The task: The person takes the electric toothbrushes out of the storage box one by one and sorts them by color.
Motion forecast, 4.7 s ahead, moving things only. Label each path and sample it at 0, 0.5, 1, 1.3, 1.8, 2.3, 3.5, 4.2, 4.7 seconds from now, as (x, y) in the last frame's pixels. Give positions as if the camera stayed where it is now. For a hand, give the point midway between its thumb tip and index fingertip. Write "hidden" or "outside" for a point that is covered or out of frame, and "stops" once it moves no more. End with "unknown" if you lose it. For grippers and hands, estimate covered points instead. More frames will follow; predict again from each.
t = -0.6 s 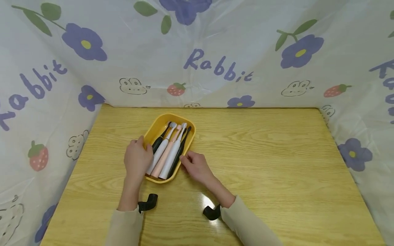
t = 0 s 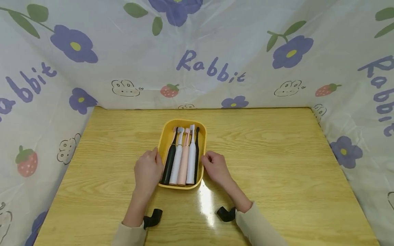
yellow storage box: (182, 154) (196, 155) stops
white electric toothbrush: (191, 158) (207, 157) (207, 157) (207, 158) (203, 158) (210, 154) (247, 127) (238, 123) (239, 123)
black electric toothbrush: (197, 158) (209, 157) stops
pink electric toothbrush: (184, 159) (200, 160) stops
white electric toothbrush: (177, 159) (193, 160) stops
black electric toothbrush with pale bristles: (170, 159) (185, 161) stops
left hand: (153, 150) (168, 155) (170, 153) (172, 154) stops
right hand: (199, 160) (214, 157) (207, 134) (197, 134) (194, 137) (203, 148) (241, 122) (231, 119) (232, 120)

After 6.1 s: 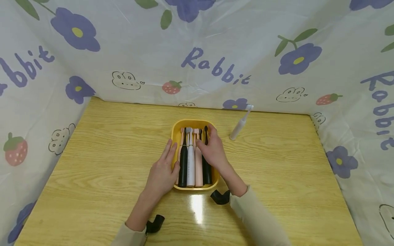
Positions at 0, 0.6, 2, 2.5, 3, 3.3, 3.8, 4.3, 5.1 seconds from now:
black electric toothbrush: (207, 159) (207, 157) (216, 150) (244, 137) (271, 137) (282, 137) stops
right hand: (198, 131) (195, 133) (206, 145) (236, 131) (264, 130) (275, 130) (275, 129) (274, 130) (284, 131)

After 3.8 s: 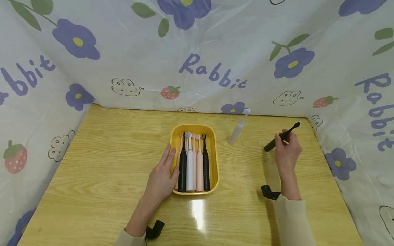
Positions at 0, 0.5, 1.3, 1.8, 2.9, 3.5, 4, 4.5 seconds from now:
pink electric toothbrush: (199, 164) (199, 164) (199, 164) (199, 164) (200, 162) (200, 166) (236, 154) (282, 162)
right hand: (272, 132) (272, 133) (281, 133) (211, 141) (191, 141) (191, 165) (224, 152) (271, 155)

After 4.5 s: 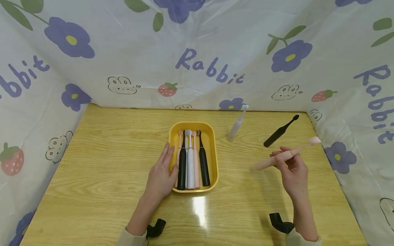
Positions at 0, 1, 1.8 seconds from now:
pink electric toothbrush: (281, 157) (313, 166) (313, 166)
right hand: (270, 151) (303, 160) (316, 158)

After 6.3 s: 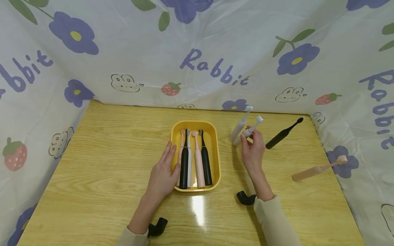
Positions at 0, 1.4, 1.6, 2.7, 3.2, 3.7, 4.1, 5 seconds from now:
black electric toothbrush with pale bristles: (184, 161) (184, 161) (184, 161) (184, 161) (183, 159) (182, 157) (187, 157) (240, 144)
right hand: (238, 131) (245, 129) (245, 129) (188, 138) (182, 135) (175, 146) (182, 150) (232, 139)

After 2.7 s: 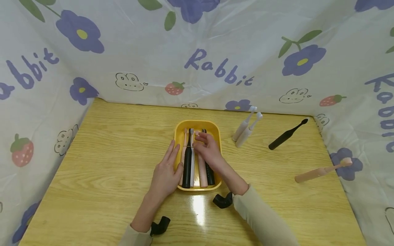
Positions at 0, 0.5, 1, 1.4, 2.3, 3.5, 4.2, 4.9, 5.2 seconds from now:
black electric toothbrush with pale bristles: (187, 161) (186, 159) (185, 158) (191, 157) (245, 145) (294, 146) (288, 143) stops
right hand: (191, 138) (186, 135) (178, 147) (185, 150) (237, 140) (287, 142) stops

